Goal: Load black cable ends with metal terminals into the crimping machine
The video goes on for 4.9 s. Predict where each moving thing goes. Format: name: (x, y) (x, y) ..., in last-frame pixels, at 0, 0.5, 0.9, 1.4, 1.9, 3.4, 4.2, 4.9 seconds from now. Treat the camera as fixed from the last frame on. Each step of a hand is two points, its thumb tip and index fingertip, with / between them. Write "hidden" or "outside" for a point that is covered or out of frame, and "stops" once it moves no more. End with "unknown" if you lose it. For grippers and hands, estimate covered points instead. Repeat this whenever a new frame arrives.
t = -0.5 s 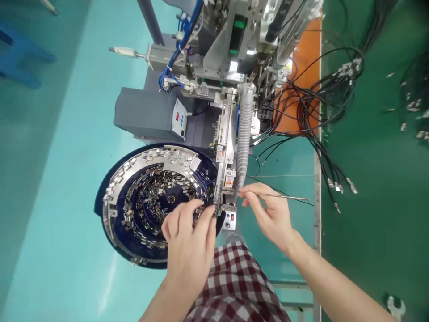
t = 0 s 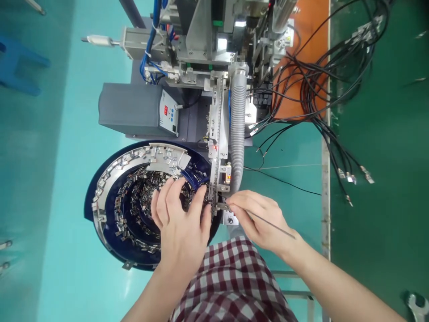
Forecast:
thin metal rod: (258, 217) (262, 223) (276, 216) (259, 225) (254, 231) (248, 177) (249, 166) (249, 164)
left hand: (207, 205)/(204, 189) (207, 214)/(211, 201) (207, 218)/(212, 205) (216, 253)/(224, 228) (218, 242)/(221, 219) (218, 241)/(220, 218) (219, 241)/(222, 217) (219, 242)/(225, 217)
right hand: (234, 209)/(226, 208) (237, 213)/(226, 214) (248, 209)/(236, 210) (236, 215)/(226, 214) (234, 215)/(223, 217) (233, 173)/(222, 170) (244, 167)/(241, 186) (245, 162)/(243, 183)

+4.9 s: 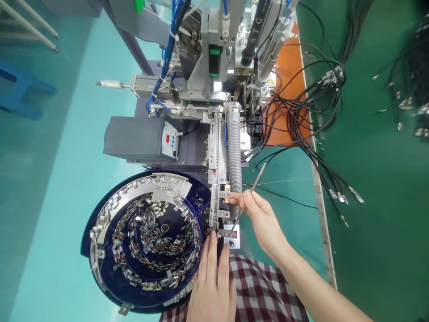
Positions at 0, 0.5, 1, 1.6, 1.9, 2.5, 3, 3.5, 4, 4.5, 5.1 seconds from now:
thin metal rod: (249, 196) (267, 194) (248, 224) (259, 219) (251, 221) (256, 219) (278, 259) (286, 299) (276, 283) (291, 289) (268, 267)
left hand: (224, 273)/(228, 244) (225, 272)/(226, 243) (224, 266)/(224, 244) (226, 271)/(226, 244) (227, 270)/(227, 242) (228, 273)/(227, 243) (227, 282)/(226, 251) (229, 285)/(226, 254) (231, 277)/(228, 246) (231, 269)/(229, 242) (229, 274)/(227, 246)
right hand: (246, 190)/(245, 210) (243, 193)/(232, 196) (227, 203)/(221, 203) (236, 205)/(227, 205) (231, 204)/(224, 204) (234, 206)/(225, 206) (249, 243)/(236, 243) (252, 273)/(237, 273) (243, 261)/(230, 259) (254, 260)/(238, 261) (239, 252)/(227, 252)

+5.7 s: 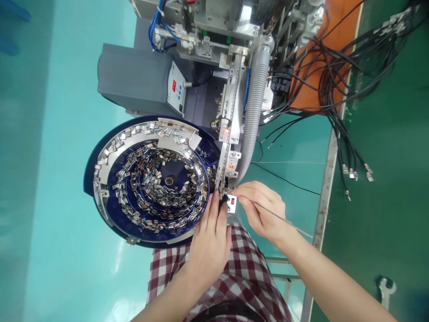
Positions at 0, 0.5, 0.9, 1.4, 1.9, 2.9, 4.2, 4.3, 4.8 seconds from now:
thin metal rod: (269, 212) (269, 205) (270, 202) (293, 243) (267, 237) (385, 315) (362, 314) (336, 291) (261, 243)
left hand: (227, 226)/(227, 203) (226, 226)/(226, 204) (226, 226)/(226, 204) (222, 239)/(224, 217) (222, 238)/(224, 215) (235, 234)/(231, 207) (240, 238)/(232, 208) (237, 243)/(232, 213) (229, 242)/(225, 213)
right hand: (242, 199)/(232, 198) (243, 191)/(233, 190) (244, 187)/(234, 185) (252, 217)/(240, 214) (237, 216)/(226, 215) (320, 270)/(308, 267) (299, 268)/(287, 265) (282, 255)/(272, 249) (238, 223)/(227, 218)

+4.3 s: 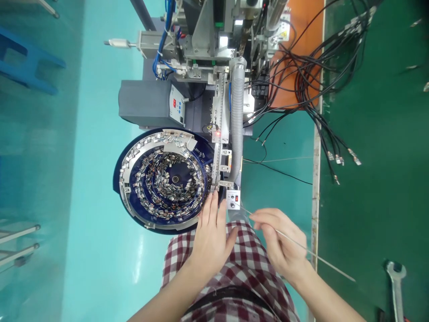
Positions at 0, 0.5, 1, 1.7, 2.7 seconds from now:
thin metal rod: (297, 243) (245, 218) (242, 215) (239, 204) (238, 193)
right hand: (262, 225)/(250, 218) (229, 205)/(219, 201) (225, 200)/(216, 199) (224, 195)/(214, 192) (221, 184)/(213, 185)

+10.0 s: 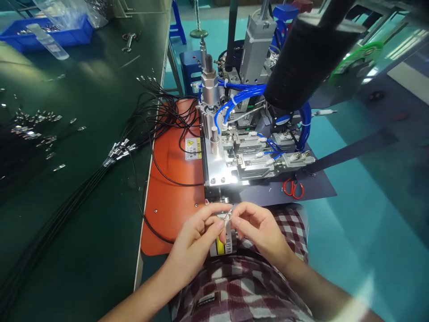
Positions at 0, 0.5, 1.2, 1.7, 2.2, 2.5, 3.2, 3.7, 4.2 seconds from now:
black cable with metal terminal: (149, 225) (148, 225) (150, 234) (149, 234) (153, 225) (153, 226) (149, 233) (152, 227) (152, 228)
left hand: (225, 221)/(231, 210) (229, 223)/(225, 227) (231, 225)/(225, 231) (229, 225)/(225, 235) (234, 225)/(228, 228) (232, 217)/(236, 217) (231, 218)/(232, 216) (231, 215)/(227, 222) (229, 222)/(228, 221)
right hand: (230, 218)/(235, 225) (237, 214)/(238, 221) (239, 227)/(234, 228) (237, 215)/(238, 220) (235, 221)/(238, 229) (236, 219)/(240, 226) (236, 219)/(237, 226) (232, 224)/(231, 230) (231, 218)/(234, 223)

